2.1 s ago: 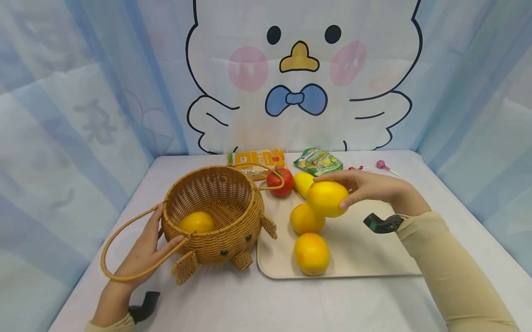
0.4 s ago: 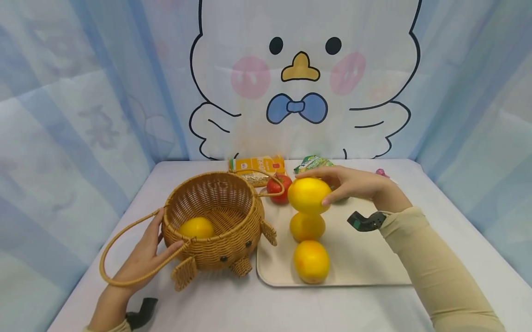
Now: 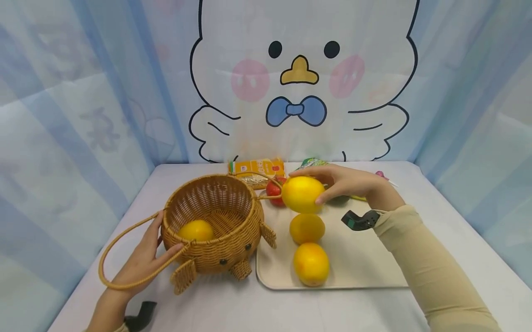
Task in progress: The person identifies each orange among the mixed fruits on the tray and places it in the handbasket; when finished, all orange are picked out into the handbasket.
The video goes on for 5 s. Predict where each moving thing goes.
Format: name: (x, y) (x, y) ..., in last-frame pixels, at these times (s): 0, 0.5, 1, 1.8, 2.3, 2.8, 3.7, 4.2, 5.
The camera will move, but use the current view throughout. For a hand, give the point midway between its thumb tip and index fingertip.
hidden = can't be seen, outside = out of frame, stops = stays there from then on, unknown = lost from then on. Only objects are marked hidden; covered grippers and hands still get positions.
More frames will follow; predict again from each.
orange: (303, 194) (291, 189) (280, 186) (258, 183) (243, 183) (229, 185) (204, 189) (201, 192) (194, 197)
right hand: (302, 188) (290, 185) (280, 180) (257, 177) (241, 177) (227, 179) (200, 183) (197, 186) (190, 191)

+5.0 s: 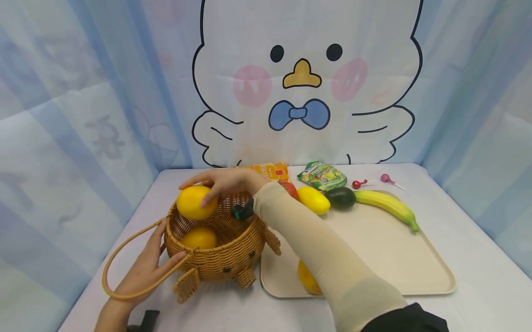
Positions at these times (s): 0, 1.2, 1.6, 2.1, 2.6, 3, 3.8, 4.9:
orange: (197, 203) (212, 216) (213, 218) (214, 220) (216, 221) (217, 222) stops
right hand: (193, 197) (206, 212) (206, 215) (208, 218) (208, 218) (209, 219) (201, 204) (223, 180)

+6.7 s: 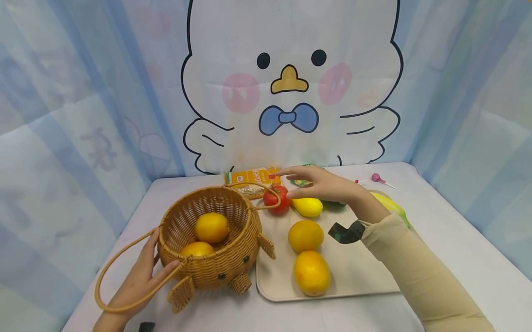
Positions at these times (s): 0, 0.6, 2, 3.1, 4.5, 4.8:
orange: (306, 237) (306, 237) (306, 237) (297, 231) stops
right hand: (282, 185) (310, 204) (307, 219) (300, 224) stops

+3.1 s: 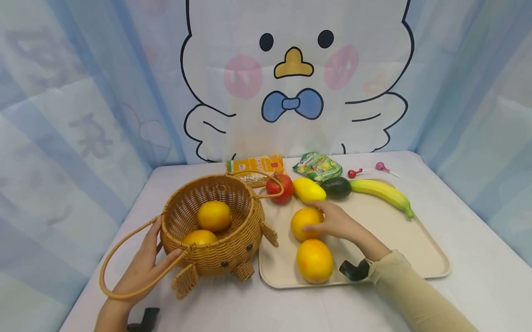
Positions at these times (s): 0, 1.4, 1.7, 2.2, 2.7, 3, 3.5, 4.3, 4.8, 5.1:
orange: (307, 224) (305, 222) (306, 222) (305, 222) (309, 211) (309, 201) (305, 174) (284, 164) (269, 164) (263, 166)
right hand: (304, 214) (304, 217) (305, 218) (305, 218) (309, 206) (309, 198) (304, 172) (284, 161) (269, 162) (263, 162)

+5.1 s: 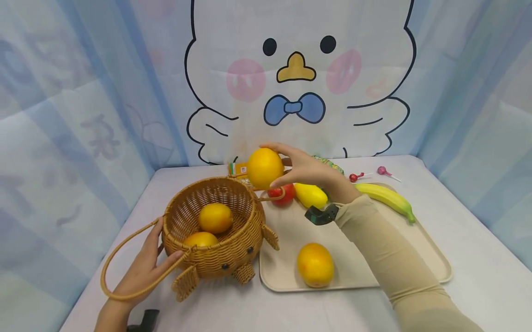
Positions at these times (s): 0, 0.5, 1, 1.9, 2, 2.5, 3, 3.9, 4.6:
orange: (265, 169) (258, 170) (253, 172) (238, 177) (236, 178) (230, 183) (225, 188) (222, 197) (224, 201)
right hand: (266, 165) (260, 166) (254, 169) (240, 175) (238, 176) (232, 179) (225, 184) (222, 192) (221, 197)

